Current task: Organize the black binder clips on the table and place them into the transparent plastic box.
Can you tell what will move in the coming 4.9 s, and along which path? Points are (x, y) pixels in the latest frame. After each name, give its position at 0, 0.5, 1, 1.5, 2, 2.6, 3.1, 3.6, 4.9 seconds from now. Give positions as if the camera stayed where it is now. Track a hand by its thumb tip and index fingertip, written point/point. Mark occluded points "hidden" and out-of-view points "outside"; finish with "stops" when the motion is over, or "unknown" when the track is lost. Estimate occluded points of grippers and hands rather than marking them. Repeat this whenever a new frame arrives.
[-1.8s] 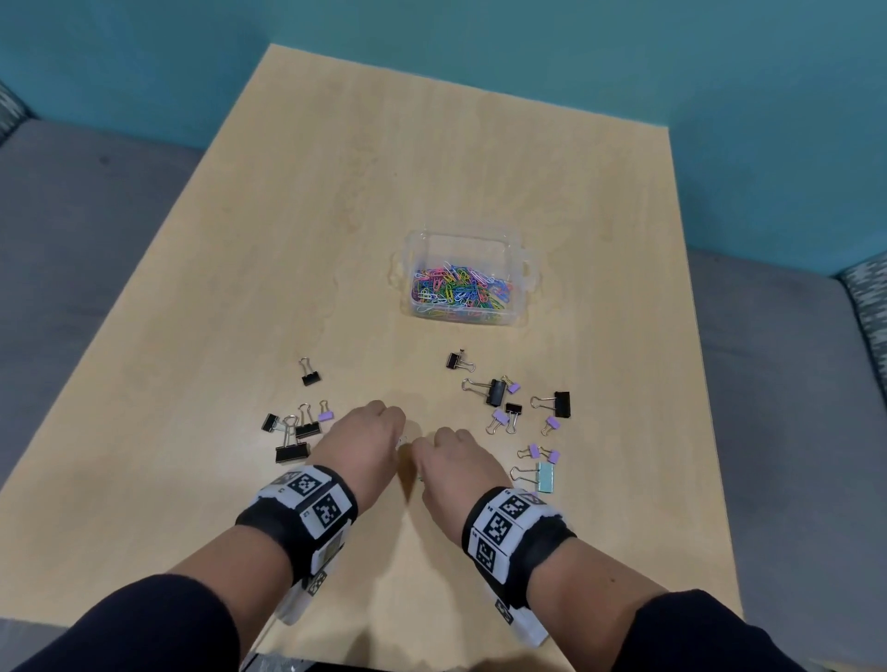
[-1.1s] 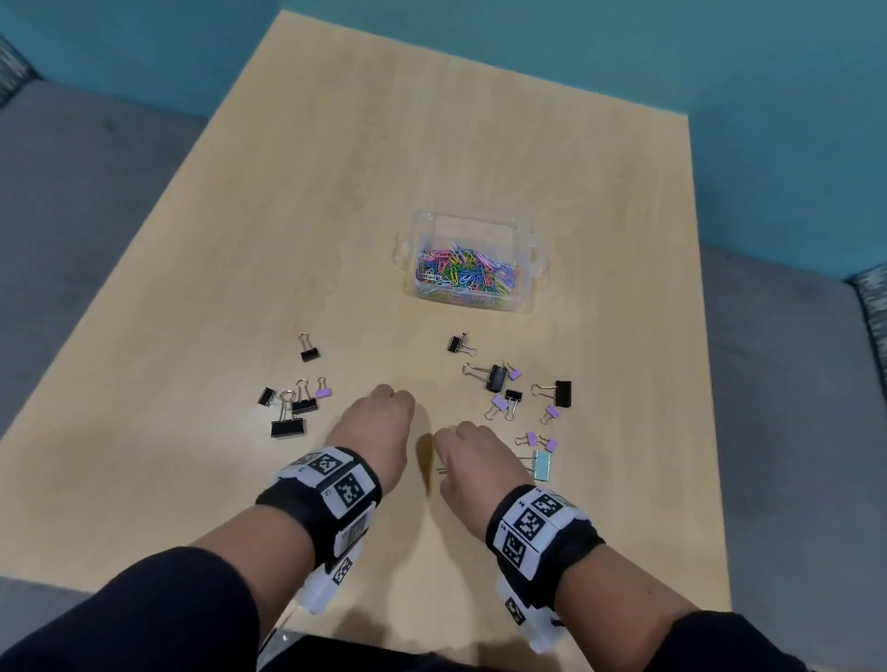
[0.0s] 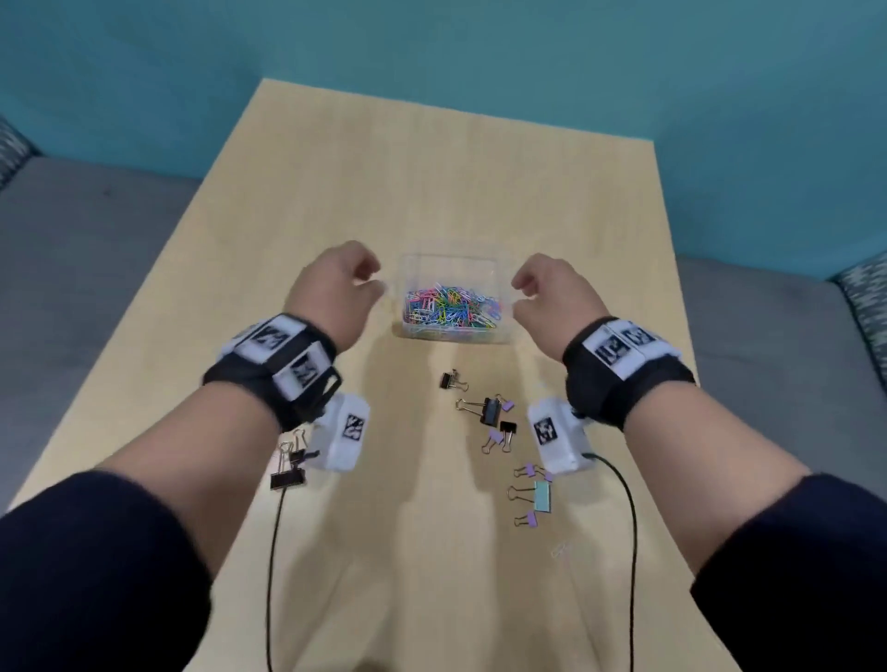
small black binder clip: (264, 449) (264, 449) (264, 449) (264, 449) (264, 449) (264, 449) (271, 462) hidden (431, 259)
large black binder clip: (556, 421) (556, 421) (556, 421) (556, 421) (556, 421) (556, 421) (556, 421) (563, 413) (467, 268)
light blue binder clip: (542, 496) (542, 496) (542, 496) (542, 496) (542, 496) (539, 504) (600, 453) hidden (445, 269)
left hand: (379, 284)/(379, 273) (295, 496)/(270, 483) (289, 503)/(267, 508) (296, 479)/(271, 486) (249, 487)/(236, 453) (234, 459)/(241, 460) (278, 464)/(266, 468) (300, 398)/(301, 399) (311, 456)/(309, 452)
right hand: (523, 304)/(515, 289) (538, 509)/(534, 483) (582, 546)/(564, 535) (535, 475)/(520, 478) (545, 375)/(527, 370) (543, 512)/(524, 491) (580, 425)/(584, 421) (560, 425)/(560, 409) (512, 285)/(509, 280)

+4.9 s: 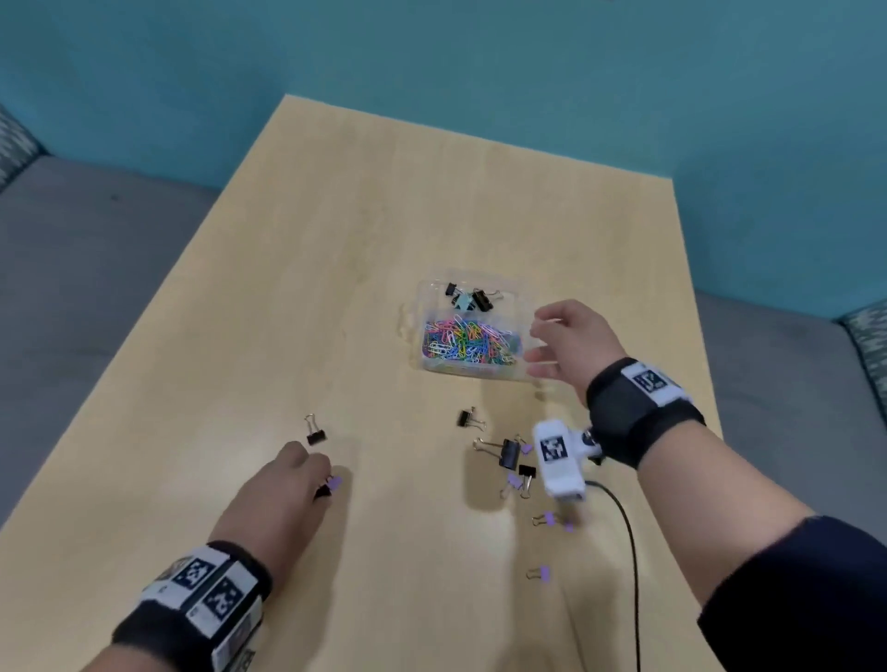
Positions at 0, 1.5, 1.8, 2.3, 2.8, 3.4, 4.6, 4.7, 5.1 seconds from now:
black binder clip: (323, 490) hidden hidden hidden hidden (435, 292) stops
small purple binder clip: (333, 482) (333, 482) (330, 506) hidden hidden hidden hidden hidden hidden
small purple binder clip: (568, 524) (569, 523) (571, 478) (573, 402) hidden hidden hidden hidden hidden
small purple binder clip: (545, 572) (545, 572) (545, 572) (545, 572) (545, 572) (545, 572) (551, 518) stops
left hand: (321, 496)/(319, 492) (278, 497)/(298, 497) (340, 502)/(321, 508) (340, 477)/(340, 484) (420, 291)/(442, 297) (321, 379)/(299, 382) (412, 413)/(423, 412) (452, 419)/(449, 403) (465, 432)/(456, 418)
right hand: (539, 325)/(536, 319) (579, 521)/(583, 506) (561, 518)/(579, 518) (577, 400)/(562, 397) (542, 307)/(539, 290) (556, 556)/(543, 533) (548, 525)/(543, 506) (547, 519)/(549, 514) (541, 513)/(557, 511)

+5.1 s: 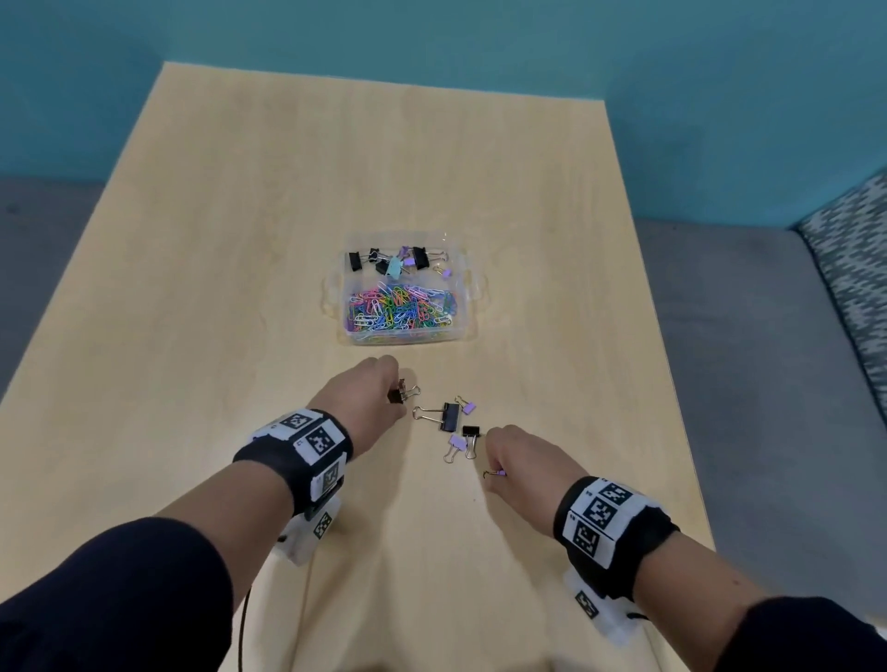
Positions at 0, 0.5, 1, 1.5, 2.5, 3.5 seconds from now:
small black binder clip: (396, 395) (378, 389) (363, 241) (399, 229) hidden hidden
left hand: (402, 403)/(391, 390) (384, 405)/(371, 391) (364, 252)/(365, 240) (397, 235)/(412, 232) (441, 434)/(434, 415) (437, 454)/(449, 451)
right hand: (487, 471)/(501, 467) (495, 430)/(491, 431) (433, 228)/(432, 222) (434, 249)/(430, 232) (487, 410)/(472, 402) (519, 428)/(500, 408)

